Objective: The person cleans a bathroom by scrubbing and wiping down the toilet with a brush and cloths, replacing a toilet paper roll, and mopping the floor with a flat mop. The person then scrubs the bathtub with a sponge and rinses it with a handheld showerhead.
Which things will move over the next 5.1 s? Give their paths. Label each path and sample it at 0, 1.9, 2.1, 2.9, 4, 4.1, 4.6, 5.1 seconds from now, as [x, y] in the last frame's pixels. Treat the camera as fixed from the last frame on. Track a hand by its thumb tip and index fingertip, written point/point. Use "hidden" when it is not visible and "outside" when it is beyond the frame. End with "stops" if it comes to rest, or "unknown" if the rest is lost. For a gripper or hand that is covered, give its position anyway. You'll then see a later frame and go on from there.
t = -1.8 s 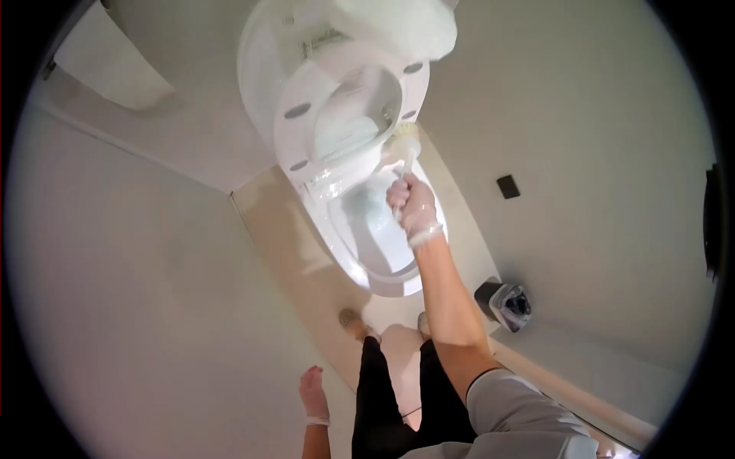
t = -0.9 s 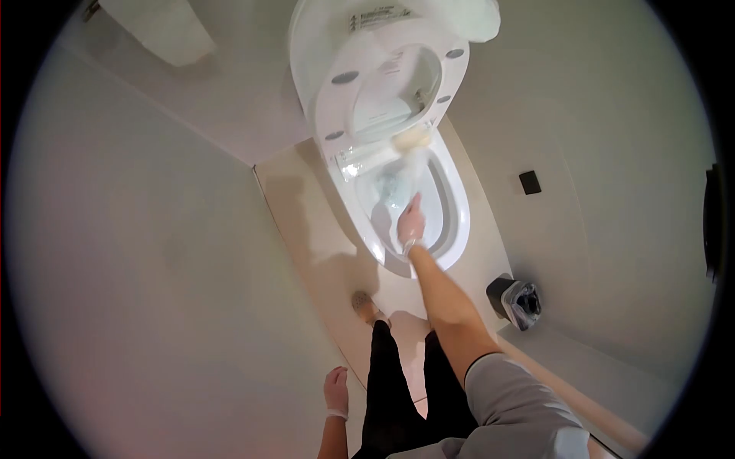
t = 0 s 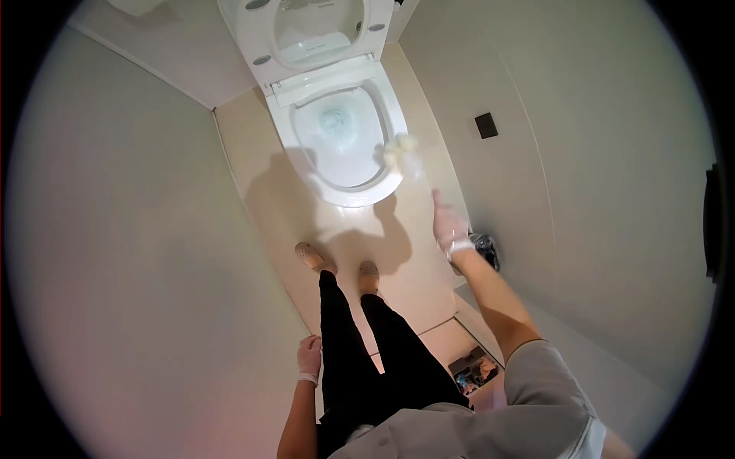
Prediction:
white toilet brush: [416, 172] [355, 135] [317, 131] [381, 149] [417, 223] [422, 261] [413, 243] [403, 224]
left hand: [318, 340]/[319, 339] [273, 287]/[278, 289] [272, 288]/[277, 292] [330, 330]/[329, 329] [347, 306]/[348, 298] stops
right hand: [443, 214]/[438, 191] [367, 154]/[368, 146] [326, 155]/[326, 156] [393, 205]/[392, 190] [420, 253]/[425, 239] [424, 281]/[427, 267] [358, 241]/[364, 231] [408, 244]/[409, 232]

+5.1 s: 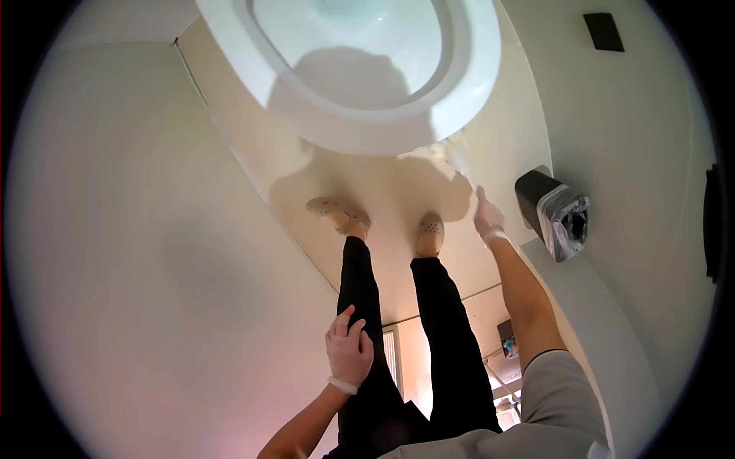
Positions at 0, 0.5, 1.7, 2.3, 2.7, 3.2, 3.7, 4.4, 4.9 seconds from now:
white toilet brush: [463, 166] [488, 246] [483, 358] hidden hidden hidden hidden hidden hidden
left hand: [363, 334]/[363, 322] [369, 339]/[375, 329] [321, 354]/[318, 332] [122, 15]/[134, 12] outside outside [75, 96]/[67, 89] unknown
right hand: [471, 200]/[472, 181] [485, 279]/[491, 262] [471, 351]/[470, 350] [282, 182]/[282, 179] [346, 268]/[350, 267] [147, 229]/[167, 216] unknown

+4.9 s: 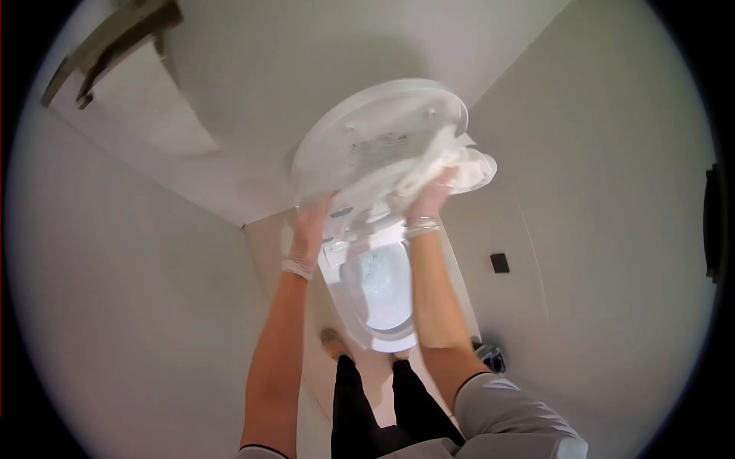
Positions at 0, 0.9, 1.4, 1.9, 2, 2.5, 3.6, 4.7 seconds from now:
white cleaning cloth: [454, 166] [413, 217] [318, 243] [450, 162] [448, 167] [386, 222] [383, 247] [412, 312]
left hand: [329, 203]/[336, 193] [315, 200]/[331, 190] [260, 274]/[267, 262] [281, 362]/[288, 357] [297, 368]/[304, 363] [322, 373]/[329, 370] [326, 389]/[332, 388] [336, 387]/[343, 388]
right hand: [445, 168]/[437, 163] [425, 203]/[424, 197] [334, 232]/[338, 222] [431, 175]/[436, 157] [413, 181]/[427, 167] [370, 229]/[370, 222] [367, 243]/[378, 233] [392, 308]/[390, 302]

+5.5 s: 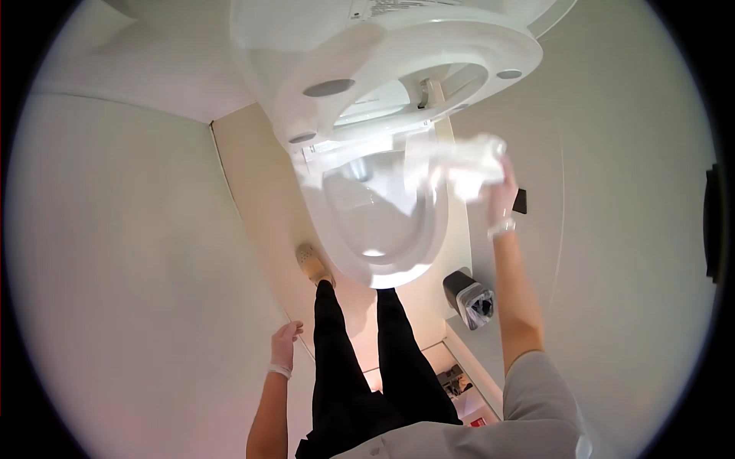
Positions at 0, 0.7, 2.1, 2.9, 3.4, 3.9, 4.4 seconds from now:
white cleaning cloth: [459, 164] [407, 174] [440, 219] [262, 190] [396, 120] [292, 75] outside
white toilet seat: [408, 90] [395, 88] [350, 202] stops
left hand: [293, 325]/[302, 323] [282, 143]/[282, 90] [301, 347]/[300, 343] [306, 345]/[308, 341] [284, 358]/[287, 354] [253, 331]/[262, 330] [199, 275]/[206, 273]
right hand: [481, 177]/[482, 160] [433, 225]/[435, 237] [441, 217]/[427, 198] [266, 193]/[256, 179] [412, 106]/[410, 96] [294, 60]/[313, 58] outside

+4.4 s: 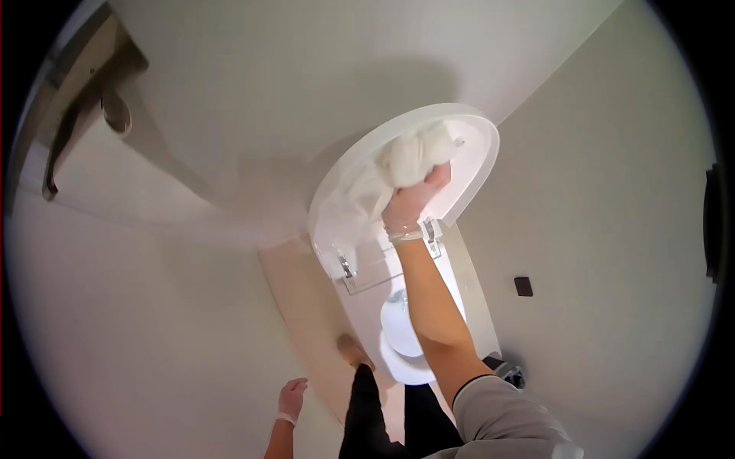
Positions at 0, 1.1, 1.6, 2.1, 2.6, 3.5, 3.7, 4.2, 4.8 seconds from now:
white cleaning cloth: [402, 163] [447, 298] [406, 228] [459, 210] [477, 288] [348, 326] [316, 332] [358, 341] [352, 333]
white toilet lid: [404, 178] [407, 314] stops
left hand: [302, 385]/[305, 383] [409, 393]/[405, 382] [382, 355]/[379, 344] [398, 256]/[388, 229] [402, 252]/[387, 225] [394, 260]/[374, 235] [352, 300]/[330, 283] [334, 426]/[330, 421] [343, 427]/[335, 422]
right hand: [416, 169]/[446, 162] [453, 304]/[459, 284] [401, 230]/[402, 210] [439, 209]/[437, 211] [445, 280]/[445, 277] [352, 346]/[352, 341] [308, 316]/[308, 310] [353, 343]/[349, 332] [352, 337]/[349, 329]

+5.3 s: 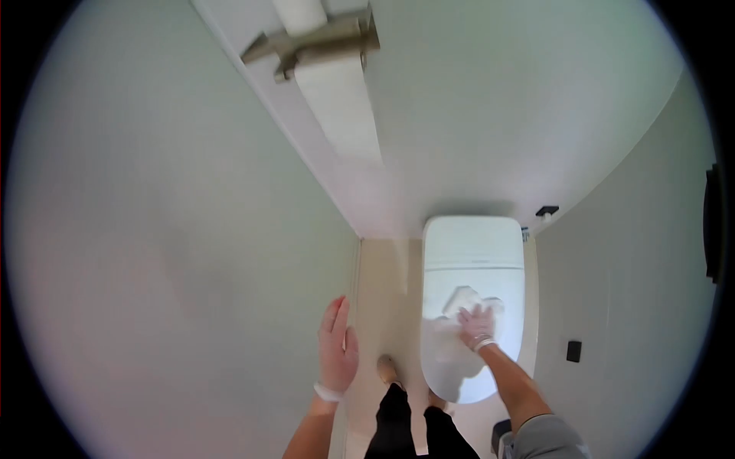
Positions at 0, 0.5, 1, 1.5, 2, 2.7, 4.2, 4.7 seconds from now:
white cleaning cloth: [471, 310] [488, 311] [488, 311] [488, 311] [488, 311] [488, 311] [488, 311] [489, 337]
toilet paper roll with loose trailing sheet: [331, 80] [330, 92] [320, 94] [316, 95] [345, 91] [407, 84] [356, 310] [414, 435]
left hand: [349, 329]/[345, 301] [307, 69]/[308, 58] [314, 75]/[318, 76] [313, 75]/[318, 75] [335, 83]/[333, 75] [392, 84]/[396, 75] [366, 318]/[369, 301] [412, 445]/[411, 434]
right hand: [461, 327]/[461, 314] [333, 118]/[348, 107] [299, 111]/[303, 108] [291, 119]/[284, 133] [337, 98]/[336, 106] [377, 112]/[379, 116] [399, 365]/[399, 359] [461, 333]/[471, 317]

